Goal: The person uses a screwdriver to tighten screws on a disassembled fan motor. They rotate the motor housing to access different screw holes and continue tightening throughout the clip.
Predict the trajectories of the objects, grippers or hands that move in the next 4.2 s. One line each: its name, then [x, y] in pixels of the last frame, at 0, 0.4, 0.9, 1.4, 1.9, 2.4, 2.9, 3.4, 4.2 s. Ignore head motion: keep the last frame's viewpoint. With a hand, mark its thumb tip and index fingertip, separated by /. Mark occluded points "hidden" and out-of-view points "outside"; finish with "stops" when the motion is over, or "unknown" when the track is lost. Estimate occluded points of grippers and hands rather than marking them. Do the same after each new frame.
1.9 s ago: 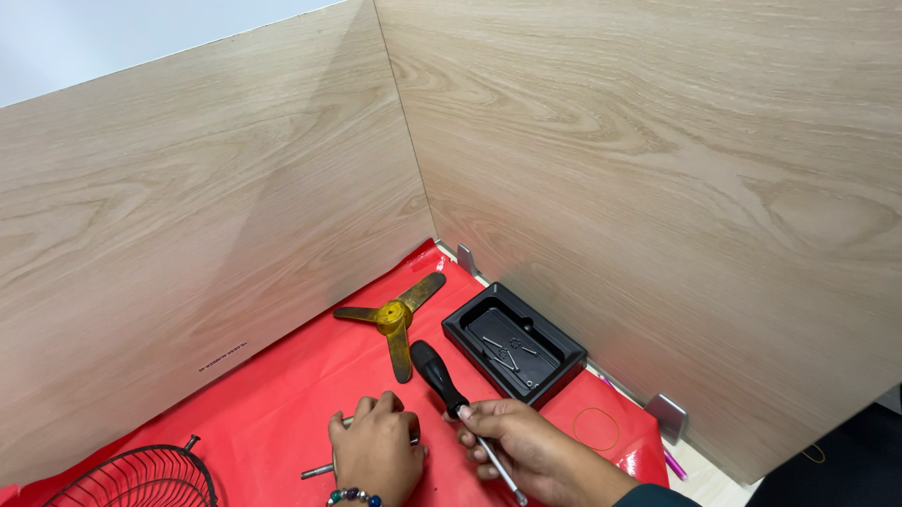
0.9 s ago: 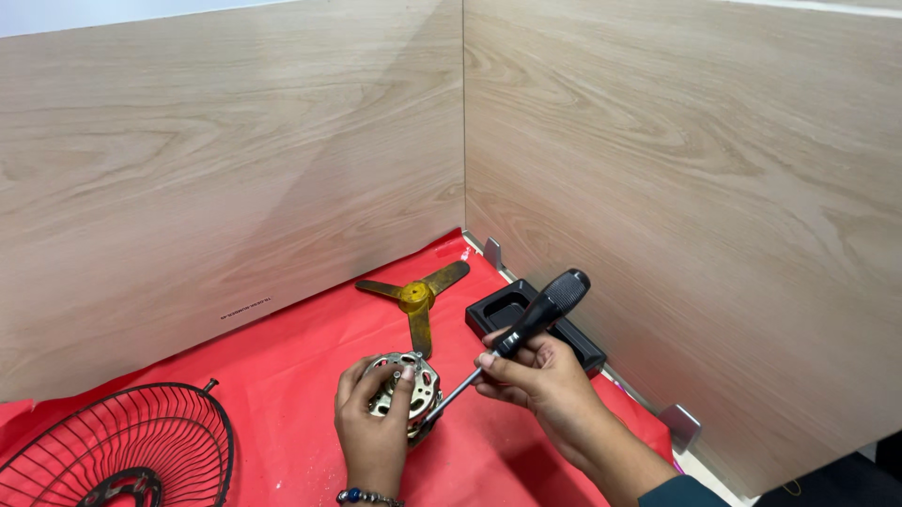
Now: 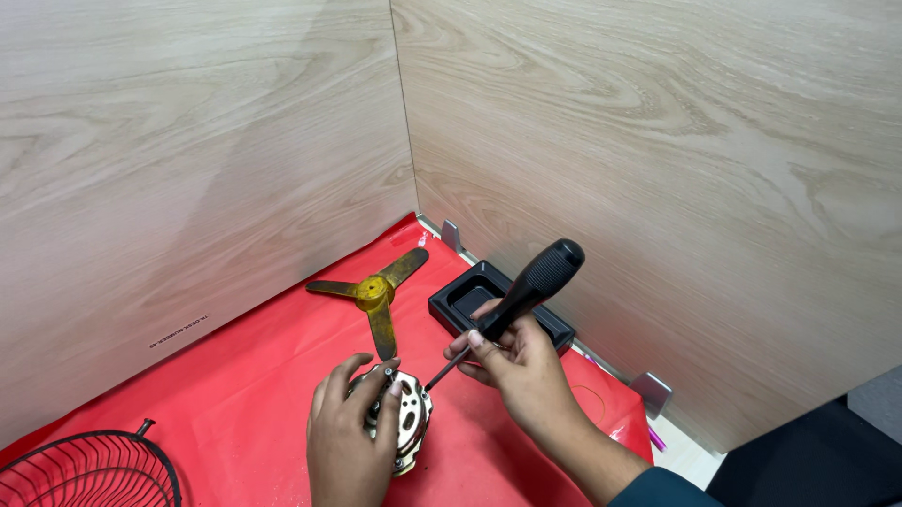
black-handled screwdriver: [505, 313] [489, 283] [448, 246] [411, 249] [395, 267] [360, 275] [395, 264] [389, 283] [354, 276]
left hand: [396, 387]/[389, 365] [396, 367]/[383, 365] [401, 362]/[389, 363] [406, 363]/[392, 361] [392, 364]/[383, 362] [390, 380]/[392, 371] [389, 374]/[385, 372] [421, 384]/[396, 380] [390, 379]/[383, 380]
right hand: [477, 334]/[477, 320] [459, 315]/[460, 295] [420, 286]/[420, 261] [394, 299]/[397, 266] [367, 315]/[377, 286] [351, 322]/[378, 294] [373, 296]/[364, 290] [349, 319]/[381, 303] [337, 322]/[341, 301]

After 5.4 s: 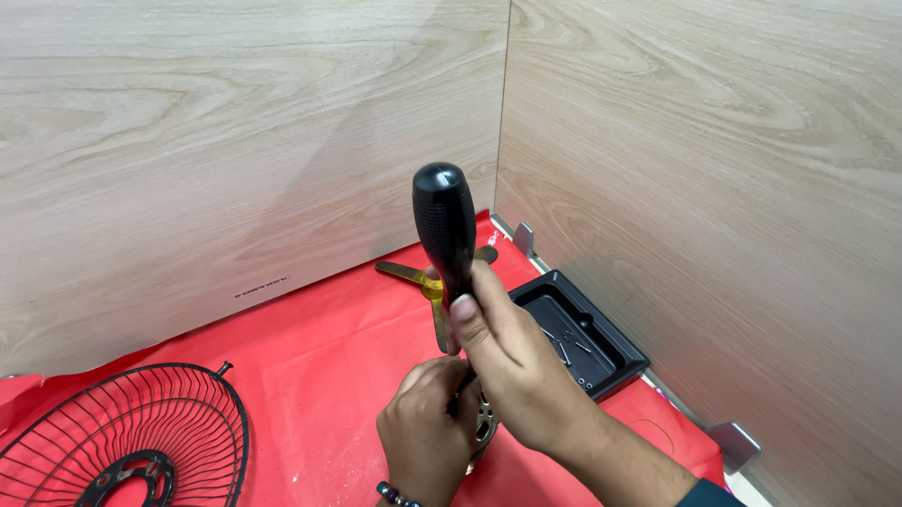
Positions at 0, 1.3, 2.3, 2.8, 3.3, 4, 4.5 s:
black-handled screwdriver: [452, 263] [464, 262] [458, 264] [468, 258] [488, 275] [512, 256] [496, 248]
metal fan motor: [475, 422] [437, 427] [460, 423] [461, 422] [483, 426] [469, 417] [473, 420]
left hand: [474, 380]/[466, 373] [426, 379]/[422, 369] [467, 377]/[454, 370] [459, 372]/[455, 367] [497, 393]/[489, 375] [488, 372]/[468, 362] [482, 373]/[468, 362]
right hand: [447, 301]/[434, 295] [428, 309]/[439, 282] [426, 308]/[445, 295] [459, 279]/[427, 264] [463, 303]/[462, 289] [502, 280]/[469, 255] [483, 279]/[457, 274]

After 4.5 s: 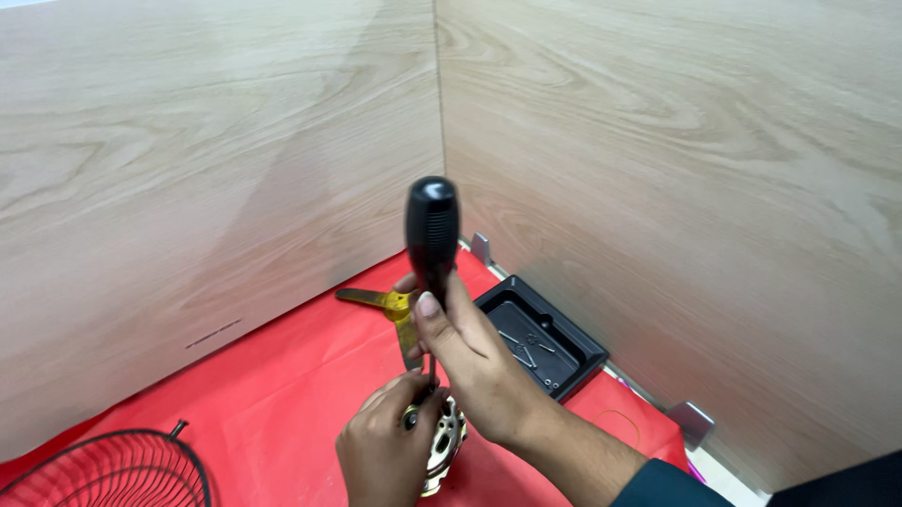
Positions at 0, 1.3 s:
black-handled screwdriver: [433, 268] [439, 288]
right hand: [421, 301]/[398, 297] [413, 334]/[424, 286]

